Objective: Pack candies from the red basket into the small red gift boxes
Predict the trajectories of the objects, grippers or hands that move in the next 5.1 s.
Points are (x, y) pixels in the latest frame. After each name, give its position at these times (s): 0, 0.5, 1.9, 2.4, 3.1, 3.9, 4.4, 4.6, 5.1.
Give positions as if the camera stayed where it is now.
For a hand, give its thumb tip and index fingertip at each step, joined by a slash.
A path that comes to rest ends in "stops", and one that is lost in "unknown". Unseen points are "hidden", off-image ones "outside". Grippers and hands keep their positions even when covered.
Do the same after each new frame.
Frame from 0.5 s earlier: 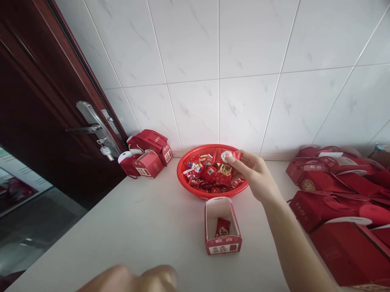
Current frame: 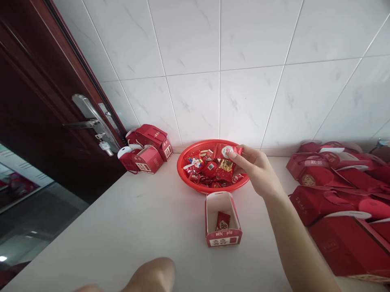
red candy packet with gold print: (225, 168) (225, 170) (231, 168) (231, 160) (230, 160) (220, 202) (215, 224) stops
red candy packet with round white label: (228, 152) (226, 154) (216, 163) (212, 163) (209, 162) (202, 174) (205, 178) (214, 182) (223, 192)
small red and black wrapped candy: hidden (154, 218) hidden hidden hidden (178, 191) (180, 196) (188, 200) (191, 187)
right hand: (227, 152)/(224, 155) (226, 153)/(227, 162) (227, 166)/(218, 151) (231, 158)/(228, 152) (231, 158)/(226, 153) (225, 197)/(216, 197) (221, 189)/(216, 190) (222, 185)/(217, 180) (226, 181)/(227, 185)

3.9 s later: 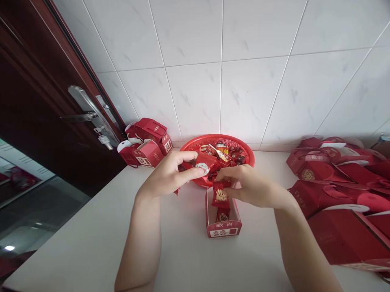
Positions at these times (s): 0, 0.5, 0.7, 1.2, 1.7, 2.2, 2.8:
red candy packet with gold print: (221, 195) (216, 215) stops
red candy packet with round white label: (203, 166) (206, 171) (215, 175) (225, 184) (221, 215) stops
small red and black wrapped candy: (179, 183) (181, 189) (189, 193) (192, 180) (196, 175) (214, 177) (228, 157)
left hand: (207, 170)/(201, 176) (211, 173)/(208, 179) (220, 179)/(216, 184) (214, 154)/(210, 171) (217, 154)/(211, 169) (217, 144)/(229, 153) (224, 157)/(224, 153)
right hand: (225, 190)/(217, 189) (221, 183)/(216, 183) (222, 178)/(218, 173) (227, 175)/(227, 178) (217, 189)/(216, 192) (213, 178)/(216, 180) (226, 160)/(223, 155)

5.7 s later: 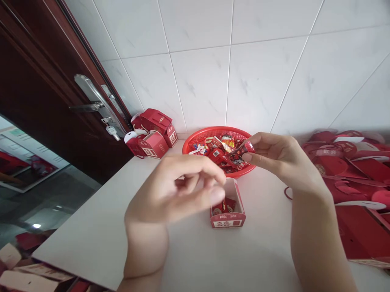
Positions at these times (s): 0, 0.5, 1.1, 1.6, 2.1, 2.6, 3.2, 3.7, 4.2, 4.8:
small red gift box: (227, 207) (228, 206) (232, 203) (232, 201) (233, 200) (233, 199) (233, 204) stops
small red and black wrapped candy: (242, 151) (239, 167) (232, 195) (235, 203) (235, 203) (235, 203) hidden hidden hidden hidden
left hand: (222, 180)/(219, 184) (223, 182)/(214, 186) (224, 176)/(215, 187) (223, 176)/(214, 186) (228, 176)/(214, 183) (227, 175)/(233, 170) (220, 185)/(229, 178) (227, 186)/(227, 186) (229, 187)/(226, 188) (231, 189)/(236, 180)
right hand: (242, 157)/(245, 156) (242, 172)/(239, 170) (240, 191)/(239, 199) (243, 184)/(241, 192) (249, 183)/(243, 193) (252, 192)/(246, 192) (243, 203)/(239, 193) (239, 205)/(239, 196) (236, 198)/(238, 203) (239, 224)/(235, 213)

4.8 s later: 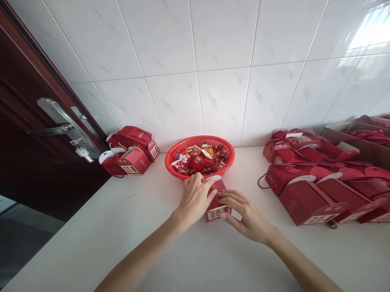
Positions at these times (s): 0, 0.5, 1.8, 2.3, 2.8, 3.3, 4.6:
left hand: (213, 188)/(216, 180) (214, 192)/(215, 183) (216, 192)/(216, 185) (216, 192)/(216, 190) (217, 191)/(219, 187) (217, 194)/(215, 173) (218, 194)/(218, 183)
right hand: (220, 215)/(217, 208) (223, 215)/(218, 203) (226, 210)/(220, 201) (224, 209)/(220, 201) (227, 209)/(222, 200) (229, 207)/(224, 202) (229, 207)/(227, 204)

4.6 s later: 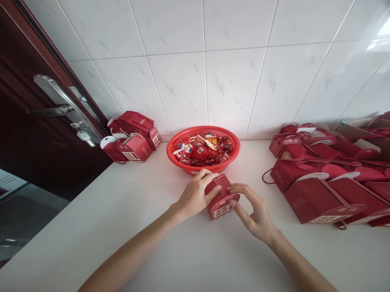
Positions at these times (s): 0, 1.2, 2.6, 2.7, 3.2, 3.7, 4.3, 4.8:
small red gift box: (221, 197) (226, 197) (230, 201) (232, 201) stops
left hand: (220, 185)/(221, 175) (226, 194)/(227, 179) (229, 201)/(229, 180) (230, 206)/(230, 180) (233, 211)/(232, 179) (233, 212)/(233, 182) (231, 203)/(232, 182) (232, 206)/(232, 181)
right hand: (231, 199)/(230, 196) (234, 186)/(233, 183) (233, 193)/(231, 195) (234, 193)/(232, 194) (236, 188)/(233, 185) unknown

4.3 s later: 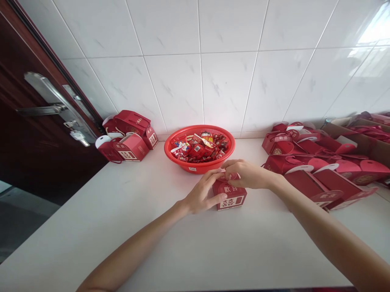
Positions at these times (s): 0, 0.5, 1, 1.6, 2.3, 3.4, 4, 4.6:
left hand: (227, 195)/(228, 176) (228, 197)/(228, 175) (228, 197)/(228, 176) (228, 198)/(228, 176) (229, 203)/(225, 169) (220, 194)/(225, 173) stops

